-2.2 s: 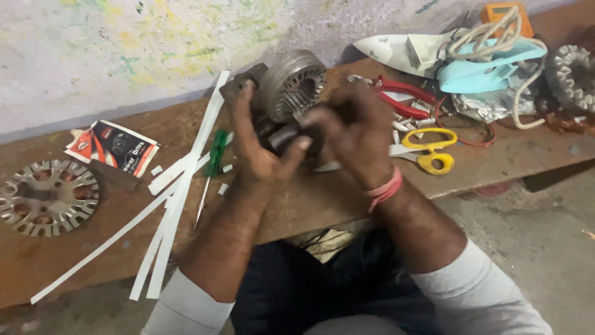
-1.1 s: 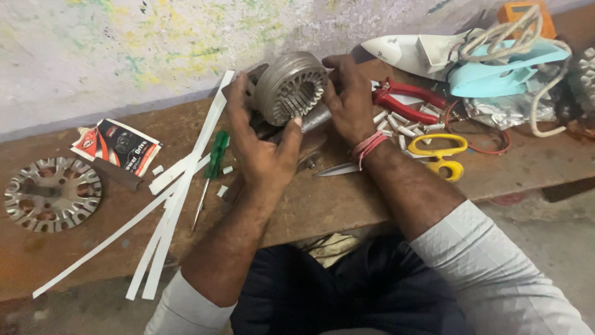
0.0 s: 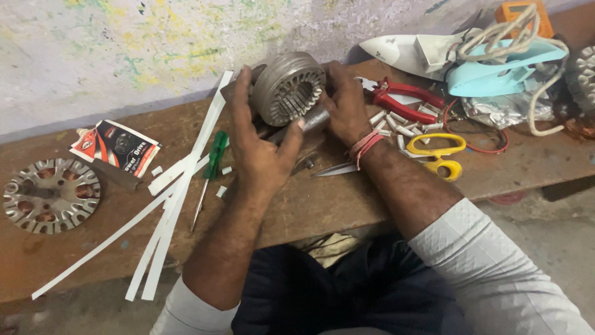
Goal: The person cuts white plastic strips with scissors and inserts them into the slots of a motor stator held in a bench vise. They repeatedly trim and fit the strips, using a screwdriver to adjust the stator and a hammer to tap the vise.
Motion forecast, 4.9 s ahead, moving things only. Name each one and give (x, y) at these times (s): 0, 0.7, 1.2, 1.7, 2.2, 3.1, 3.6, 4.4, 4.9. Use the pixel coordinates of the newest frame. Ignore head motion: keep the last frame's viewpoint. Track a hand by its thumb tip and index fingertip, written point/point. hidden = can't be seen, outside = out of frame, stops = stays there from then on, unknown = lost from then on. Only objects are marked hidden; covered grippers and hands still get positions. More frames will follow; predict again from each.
yellow-handled scissors: (395, 158) (395, 158) (395, 158) (389, 169) (402, 175) (328, 203) (335, 204) (341, 204) (343, 207)
left hand: (299, 123)/(242, 73) (295, 124)/(245, 75) (292, 126)/(246, 84) (287, 136)/(254, 92) (288, 138)/(272, 104) (280, 138)/(272, 102) (279, 137)/(271, 97) (264, 121)/(267, 98) (266, 123)/(270, 102)
right hand: (320, 91)/(317, 75) (316, 90)/(320, 78) (338, 77)/(343, 71) (384, 167)/(369, 150) (389, 166)/(380, 101) (322, 185)/(313, 149) (318, 176)/(305, 137) (315, 172)/(302, 137) (321, 172)/(301, 142)

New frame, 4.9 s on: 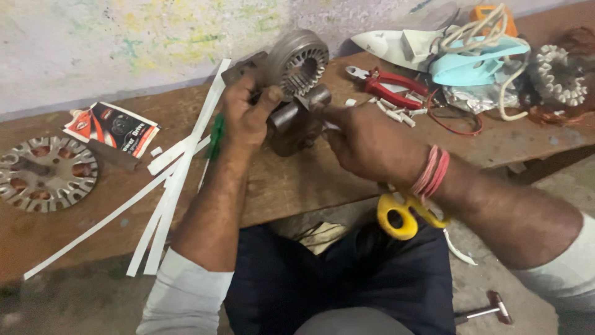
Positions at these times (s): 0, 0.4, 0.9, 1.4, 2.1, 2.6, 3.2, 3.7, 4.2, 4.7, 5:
yellow-handled scissors: (355, 156) (359, 153) (389, 170) (380, 166) (344, 182) (262, 189) (246, 185) (251, 181) (252, 196) (238, 206) (318, 206)
left hand: (277, 94)/(276, 80) (277, 90)/(277, 77) (271, 105)/(262, 62) (365, 210)/(354, 191) (323, 221)/(321, 204) (229, 215)/(232, 200) (221, 199)/(216, 194) (224, 201)/(216, 191) (239, 203)/(232, 197) (236, 213)/(227, 208) (304, 235)/(295, 229)
right hand: (329, 136)/(310, 110) (329, 134)/(313, 109) (370, 121)/(373, 96) (377, 121)/(381, 124) (342, 219)/(333, 207) (337, 176)/(329, 163) (348, 146)/(339, 138) (345, 148)/(336, 140) (344, 151)/(337, 147) (345, 159)/(338, 151) (311, 273)/(300, 242)

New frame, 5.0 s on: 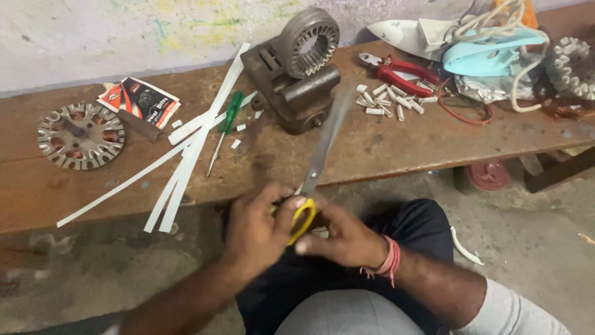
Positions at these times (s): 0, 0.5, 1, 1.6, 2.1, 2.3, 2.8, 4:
yellow-handled scissors: (312, 175) (336, 168) (373, 146) (432, 98) (395, 93) (391, 92) (383, 92) (295, 140)
left hand: (297, 199)/(289, 196) (349, 203)/(343, 200) (399, 193)/(393, 171) (290, 129)/(263, 103) (301, 129)/(261, 84) (301, 129)/(262, 85) (302, 129)/(263, 86) (287, 58)/(295, 18)
right hand: (302, 237)/(294, 209) (381, 156)/(384, 134) (386, 237)/(383, 165) (452, 86)/(451, 93) (433, 68)/(426, 71) (430, 68)/(425, 68) (411, 64)/(414, 57) (267, 175)/(252, 159)

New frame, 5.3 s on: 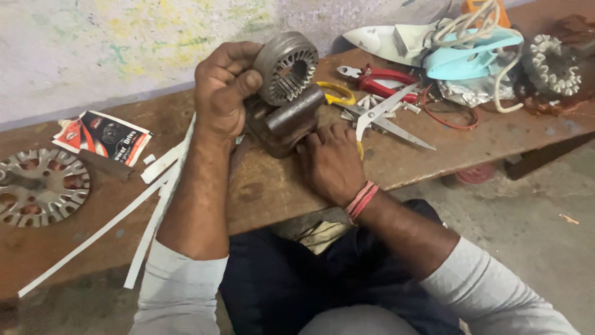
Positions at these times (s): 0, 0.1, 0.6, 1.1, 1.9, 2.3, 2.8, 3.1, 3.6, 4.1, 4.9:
left hand: (256, 78)/(256, 49) (255, 74)/(256, 49) (257, 77)/(262, 49) (259, 76)/(268, 53) (255, 76)/(266, 50) (258, 76)/(268, 49) (257, 77)/(264, 40) (252, 74)/(257, 35) (251, 78)/(251, 30) (255, 80)/(257, 38) (260, 74)/(252, 22)
right hand: (298, 149)/(306, 141) (299, 153)/(306, 141) (303, 151)/(307, 140) (302, 147)/(308, 140) (306, 140)/(309, 148) (304, 143)/(306, 148) (321, 84)/(335, 76) (293, 66)/(318, 64) (291, 58)/(287, 45) (302, 62)/(322, 55) (293, 55)/(310, 32)

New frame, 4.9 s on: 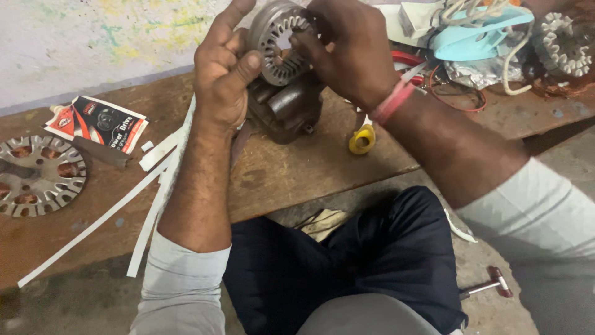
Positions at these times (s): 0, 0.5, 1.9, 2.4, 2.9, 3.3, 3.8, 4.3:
left hand: (260, 57)/(251, 1) (260, 60)/(256, 6) (264, 64)/(264, 13) (263, 63)/(263, 13) (262, 61)/(262, 13) stops
right hand: (295, 37)/(312, 11) (301, 141)/(313, 127) (308, 138)/(312, 133) (302, 141)/(310, 129) (301, 140)/(309, 129) (302, 139)/(313, 127) (302, 133)/(313, 125) (303, 139)/(308, 128)

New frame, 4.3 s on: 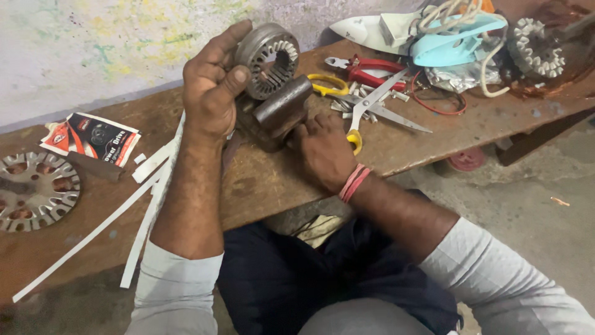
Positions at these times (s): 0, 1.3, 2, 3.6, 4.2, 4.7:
right hand: (294, 145)/(299, 135) (301, 146)/(301, 136) (303, 146)/(303, 134) outside (302, 142)/(308, 136) (295, 140)/(304, 139)

